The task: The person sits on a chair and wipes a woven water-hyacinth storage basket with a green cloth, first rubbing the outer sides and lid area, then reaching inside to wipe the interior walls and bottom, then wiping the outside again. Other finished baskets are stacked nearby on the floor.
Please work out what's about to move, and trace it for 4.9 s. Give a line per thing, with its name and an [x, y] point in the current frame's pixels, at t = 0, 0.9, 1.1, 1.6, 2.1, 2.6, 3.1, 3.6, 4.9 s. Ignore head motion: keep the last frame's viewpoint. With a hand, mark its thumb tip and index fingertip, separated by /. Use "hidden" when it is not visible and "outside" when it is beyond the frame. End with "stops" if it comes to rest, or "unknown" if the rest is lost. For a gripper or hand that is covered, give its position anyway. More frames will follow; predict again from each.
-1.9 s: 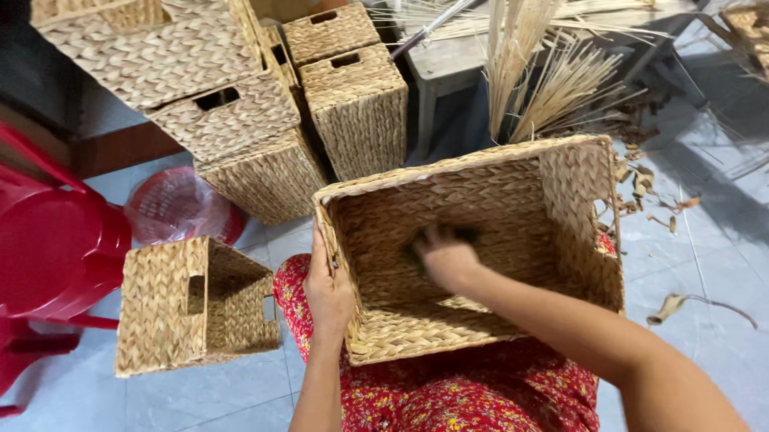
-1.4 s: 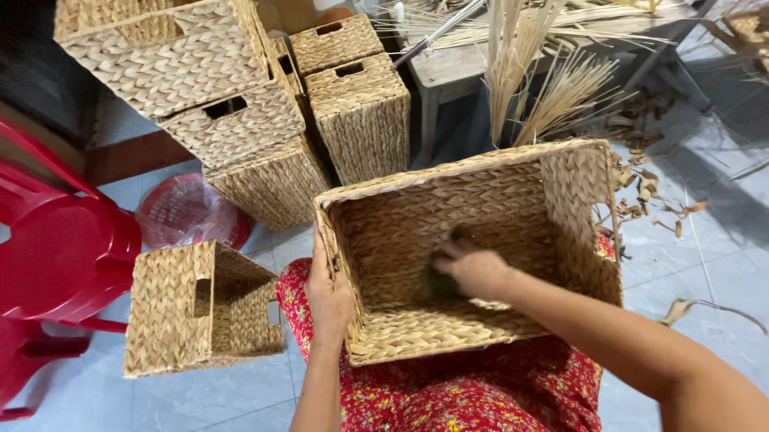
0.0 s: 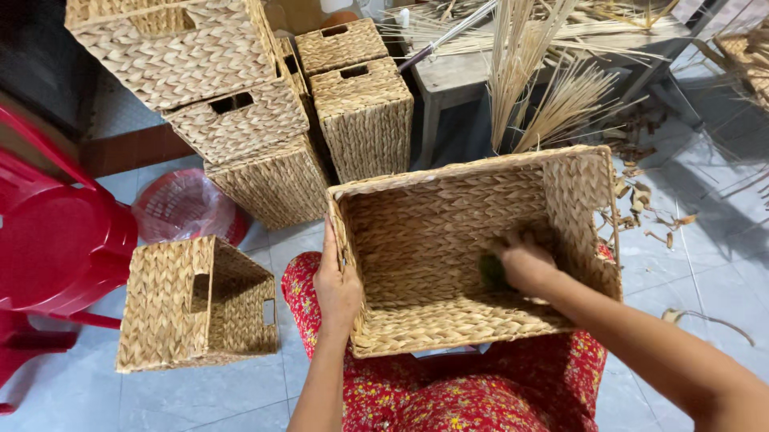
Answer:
green cloth: [499, 264] [513, 230] [477, 225] [385, 227] [498, 203] [362, 237] [508, 207] [370, 253] [376, 295]
left hand: [343, 266]/[326, 215] [347, 272]/[329, 221] [347, 268]/[329, 220] [337, 279]/[319, 229] [350, 274]/[333, 223] [334, 278]/[316, 230] [344, 277]/[327, 227] [337, 274]/[318, 230] [336, 278]/[316, 229]
right hand: [515, 267]/[492, 249] [512, 226]/[511, 202] [484, 224]/[487, 206] [394, 241]/[376, 216] [498, 208]/[504, 185] [379, 258]/[351, 235] [520, 220]/[515, 189] [372, 279]/[352, 257] [392, 313]/[370, 287]

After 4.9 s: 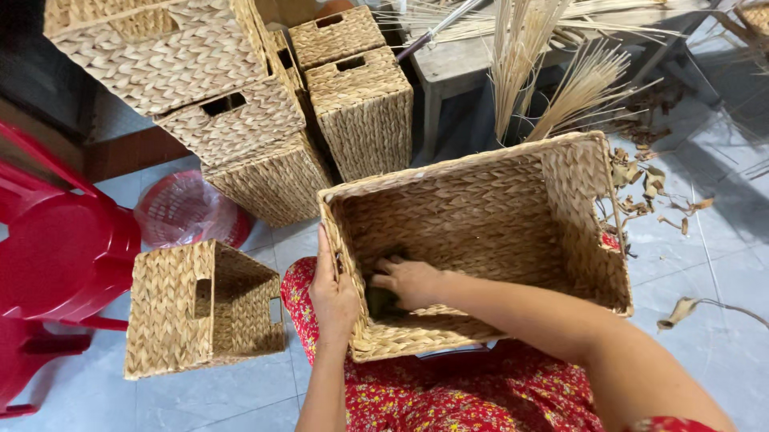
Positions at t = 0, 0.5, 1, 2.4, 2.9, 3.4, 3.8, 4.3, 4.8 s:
green cloth: [383, 290] [526, 260] [380, 298] [426, 224] [469, 194] [389, 220] [519, 188] [362, 234] [504, 213]
right hand: [400, 308]/[377, 282] [540, 264]/[526, 255] [396, 300]/[382, 292] [450, 247]/[424, 225] [464, 221]/[458, 184] [401, 233]/[384, 205] [526, 186]/[531, 165] [370, 259]/[352, 238] [512, 214]/[499, 191]

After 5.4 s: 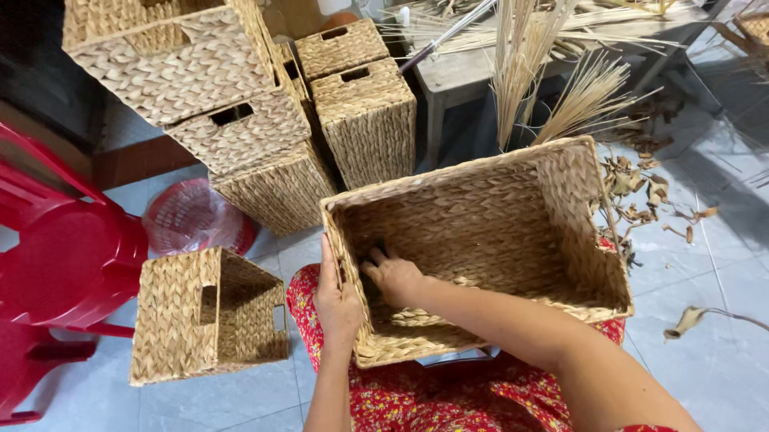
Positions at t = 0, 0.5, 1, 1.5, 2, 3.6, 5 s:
large woven water-hyacinth basket: [476, 252] [477, 251] [476, 252] [476, 252] [471, 251] outside outside
green cloth: [371, 258] [518, 245] [406, 285] [459, 289] [503, 265] [545, 242] [508, 249]
left hand: [346, 279]/[321, 234] [353, 275]/[332, 230] [350, 283]/[327, 235] [349, 282]/[326, 235] [342, 279]/[337, 267] outside [193, 377]/[155, 374]
right hand: [387, 285]/[365, 264] [526, 236]/[502, 211] [420, 285]/[412, 269] [482, 291]/[458, 267] [521, 280]/[511, 247] [544, 238]/[546, 217] [506, 245]/[506, 230]

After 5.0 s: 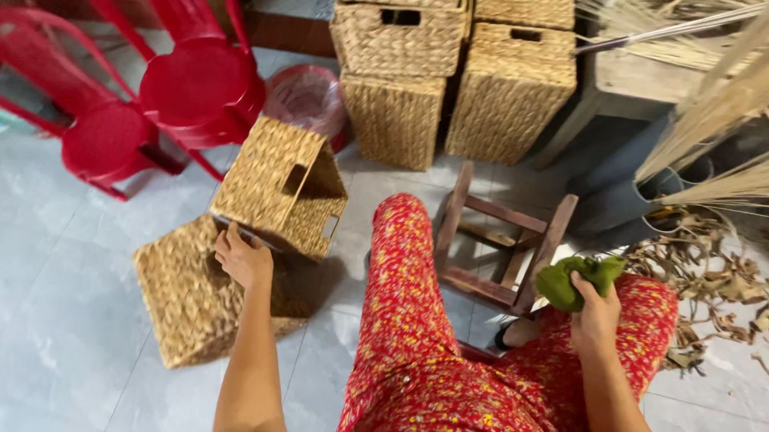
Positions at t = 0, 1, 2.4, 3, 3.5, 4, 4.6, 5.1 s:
large woven water-hyacinth basket: [207, 292] [264, 245] stops
green cloth: [577, 280] [501, 287] [507, 268] [656, 315] [628, 353] [594, 283] [487, 250] [509, 249]
rectangular woven water-hyacinth basket: hidden outside outside [483, 184] [501, 252] [513, 254] [516, 256] [522, 254]
left hand: [255, 231]/[230, 212] outside outside [302, 167]/[313, 167] [402, 173]/[409, 184] [411, 179]/[422, 188] [410, 182]/[420, 190] [417, 183]/[422, 192]
right hand: [576, 275]/[585, 261] [497, 279]/[506, 270] [505, 262]/[515, 253] [666, 320]/[672, 287] [633, 353]/[627, 340] [570, 284]/[611, 257] [493, 275]/[488, 244] [508, 272]/[510, 238]

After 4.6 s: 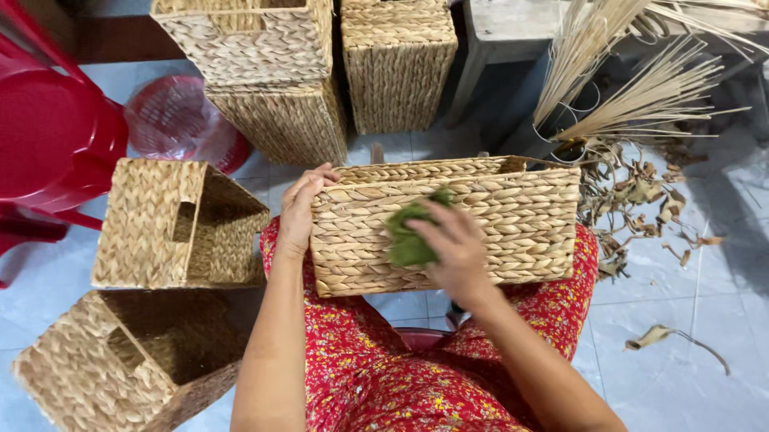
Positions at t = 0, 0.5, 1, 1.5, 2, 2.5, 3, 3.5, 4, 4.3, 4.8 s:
green cloth: [416, 230] [436, 224] [423, 221] [453, 241] [383, 279] [463, 264] [430, 249] [417, 214] [462, 203] [550, 197] [324, 222]
right hand: [429, 253]/[414, 226] [442, 246]/[434, 214] [440, 245]/[421, 211] [451, 261]/[448, 240] [395, 292]/[376, 281] [463, 281]/[457, 257] [430, 273]/[428, 245] [414, 240]/[411, 213] [477, 221]/[464, 182] [551, 212]/[563, 174] [344, 246]/[310, 221]

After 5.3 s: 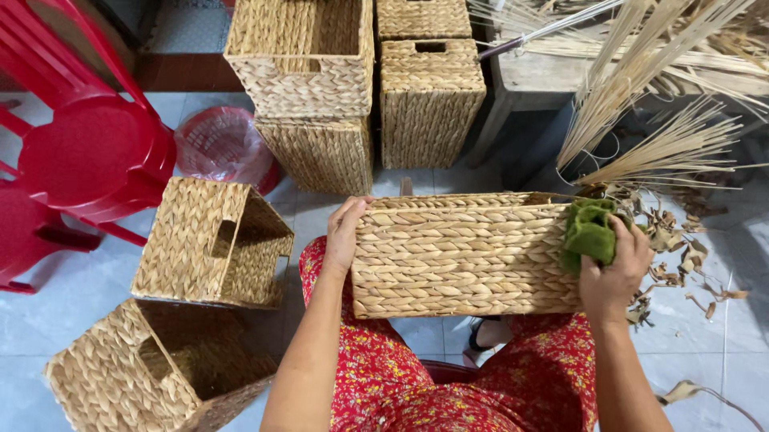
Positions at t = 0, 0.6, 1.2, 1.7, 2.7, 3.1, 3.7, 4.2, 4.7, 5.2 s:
green cloth: [589, 233] [370, 263] [506, 268] [400, 299] [387, 285] [569, 258] [397, 244] [538, 231] [375, 257] [546, 246]
right hand: [590, 250]/[611, 218] [388, 286]/[367, 254] [513, 294]/[510, 261] [402, 308]/[392, 296] [396, 311]/[381, 284] [560, 270]/[566, 242] [404, 275]/[386, 240] [533, 246]/[539, 216] [392, 283]/[368, 249] [546, 263]/[546, 235]

